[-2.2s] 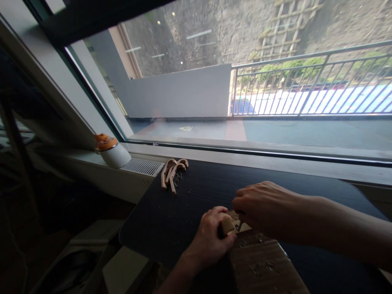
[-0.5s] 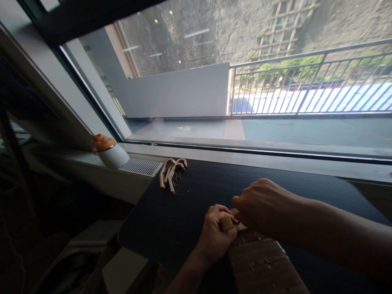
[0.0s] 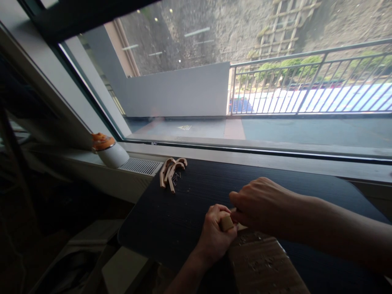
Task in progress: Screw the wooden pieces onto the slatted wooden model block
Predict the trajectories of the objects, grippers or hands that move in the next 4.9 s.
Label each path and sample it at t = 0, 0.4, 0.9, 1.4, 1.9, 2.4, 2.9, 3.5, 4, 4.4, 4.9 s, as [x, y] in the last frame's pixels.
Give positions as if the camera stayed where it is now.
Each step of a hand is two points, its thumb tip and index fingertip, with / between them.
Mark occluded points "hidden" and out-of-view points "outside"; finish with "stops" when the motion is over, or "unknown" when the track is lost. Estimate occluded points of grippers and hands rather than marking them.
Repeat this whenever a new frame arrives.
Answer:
right hand: [237, 210]/[245, 213] [241, 209]/[244, 213] [247, 210]/[244, 216] [240, 209]/[243, 209] [242, 210]/[239, 210] [244, 213]/[241, 214] [246, 211]/[243, 214] [248, 211]/[249, 216] [246, 211]/[246, 216] [237, 208]/[242, 209] [240, 211]/[244, 214]

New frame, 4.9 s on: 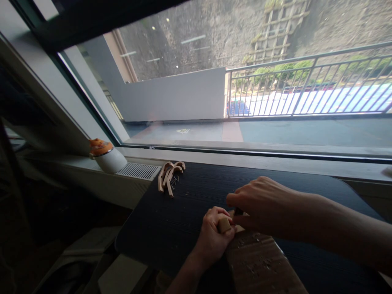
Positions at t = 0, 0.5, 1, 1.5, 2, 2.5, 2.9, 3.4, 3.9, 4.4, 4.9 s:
right hand: [237, 213]/[242, 215] [238, 212]/[243, 213] [246, 214]/[242, 215] [236, 210]/[246, 213] [235, 211]/[240, 211] [247, 218]/[241, 219] [251, 220]/[242, 222] [249, 220]/[239, 222] [248, 218]/[240, 216] [235, 214]/[236, 214] [234, 212]/[242, 215]

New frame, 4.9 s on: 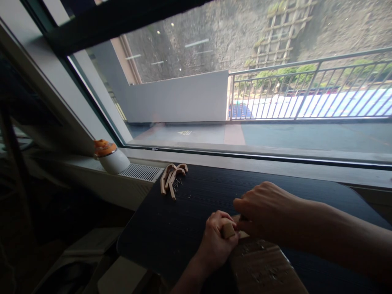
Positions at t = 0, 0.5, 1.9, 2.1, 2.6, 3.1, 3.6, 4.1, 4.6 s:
black-handled screwdriver: [242, 218] [241, 218] [241, 219] [240, 222] [238, 220] [239, 220] [239, 224] [240, 228] [240, 229]
left hand: [236, 234]/[238, 232] [237, 233]/[239, 231] [238, 235]/[239, 232] [238, 235]/[237, 233] [236, 235]/[237, 233] [236, 235]/[237, 232] [236, 234]/[237, 233] [240, 245]/[238, 226] [237, 236]/[236, 226]
right hand: [240, 218]/[249, 221] [243, 217]/[247, 218] [246, 220]/[247, 222] [255, 223]/[246, 226] [250, 224]/[240, 221] [243, 221]/[245, 224] [241, 218]/[247, 221] [256, 232]/[250, 229] [256, 229]/[254, 233]

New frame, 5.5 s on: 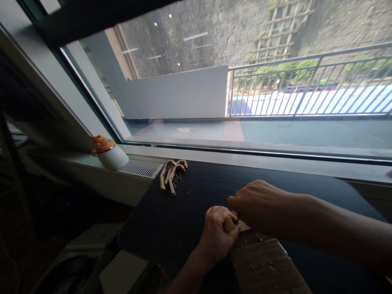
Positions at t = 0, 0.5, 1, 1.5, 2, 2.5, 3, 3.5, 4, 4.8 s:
black-handled screwdriver: [238, 219] [240, 217] [241, 216] [242, 209] [242, 215] [246, 216] [237, 215] [241, 215] [241, 217] [255, 217]
curved light wooden piece: [238, 225] [238, 226] [241, 226] [244, 226] [247, 232] [245, 228] [239, 228] [240, 227] [242, 227] [255, 227]
left hand: [235, 227]/[236, 223] [236, 228]/[236, 226] [236, 226]/[236, 224] [237, 227]/[238, 225] [238, 234]/[237, 218] [233, 238]/[226, 213] [232, 240]/[226, 215] [231, 239]/[223, 213] [230, 241]/[216, 213] [229, 276]/[221, 282]
right hand: [251, 217]/[244, 218] [254, 224]/[244, 230] [252, 219]/[245, 226] [246, 207]/[238, 211] [238, 207]/[228, 204] [258, 213]/[247, 218] [246, 216]/[238, 213] [253, 212]/[250, 212] [256, 216]/[244, 213] [266, 212]/[265, 219]

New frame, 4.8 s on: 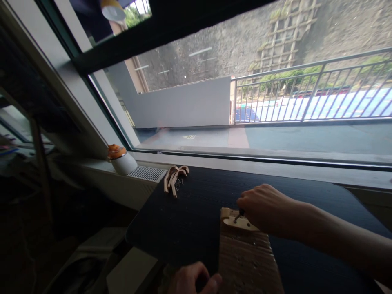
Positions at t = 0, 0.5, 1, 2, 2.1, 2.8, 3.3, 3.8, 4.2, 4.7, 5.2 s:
black-handled screwdriver: [241, 214] [240, 219] [249, 216] [268, 249] [266, 249] [272, 251] [276, 256] [277, 256] [274, 262] stops
slatted wooden block: [248, 257] [240, 253] [230, 249] [220, 235] [219, 234] [224, 235] [222, 235] [222, 233] [222, 232] [221, 233] [222, 239]
curved light wooden piece: [241, 223] [246, 230] [252, 239] [251, 256] [251, 257] [255, 255] [257, 260] [259, 262] [259, 259] [259, 259] [259, 270]
right hand: [249, 210]/[249, 216] [248, 217]/[249, 223] [252, 218]/[256, 223] [273, 261]/[266, 242] [272, 264]/[266, 244] [278, 265]/[270, 244] [283, 269]/[274, 247] [284, 270]/[274, 249] [283, 277]/[272, 252] [283, 275]/[272, 253] [280, 274]/[272, 254]

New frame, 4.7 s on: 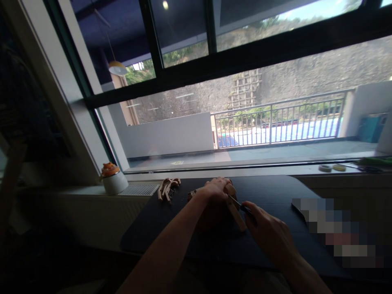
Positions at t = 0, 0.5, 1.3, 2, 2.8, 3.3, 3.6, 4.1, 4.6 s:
right hand: [249, 214]/[243, 205] [248, 214]/[243, 206] [245, 212]/[243, 206] [245, 209]/[247, 212] [245, 211]/[246, 210] [252, 215]/[246, 210] [248, 211]/[248, 214] [250, 213]/[246, 208] [249, 214]/[246, 205]

